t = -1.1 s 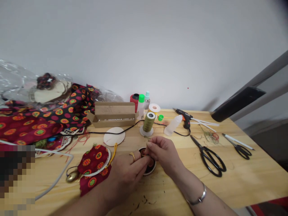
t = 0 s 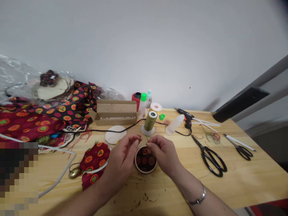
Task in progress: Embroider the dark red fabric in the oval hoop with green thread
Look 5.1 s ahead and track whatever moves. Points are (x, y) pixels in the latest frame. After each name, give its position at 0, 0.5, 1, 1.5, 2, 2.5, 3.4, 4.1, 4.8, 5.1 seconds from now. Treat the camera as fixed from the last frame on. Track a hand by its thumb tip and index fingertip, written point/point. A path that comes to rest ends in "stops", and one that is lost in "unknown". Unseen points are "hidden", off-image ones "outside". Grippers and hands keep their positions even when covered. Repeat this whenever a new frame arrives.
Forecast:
left hand: (138, 144)/(141, 139) (147, 156)/(153, 149) (143, 151)/(149, 154) (150, 152)/(152, 150) (144, 151)/(149, 155) (147, 149)/(151, 150) (137, 145)/(139, 140) (146, 150)/(149, 151) stops

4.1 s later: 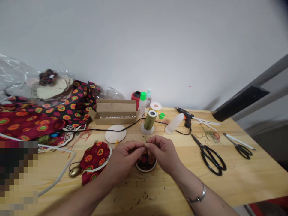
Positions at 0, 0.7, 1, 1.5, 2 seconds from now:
left hand: (146, 148)/(149, 150) (146, 148)/(148, 150) (146, 148)/(147, 150) (145, 147)/(146, 149) (142, 143)/(142, 143)

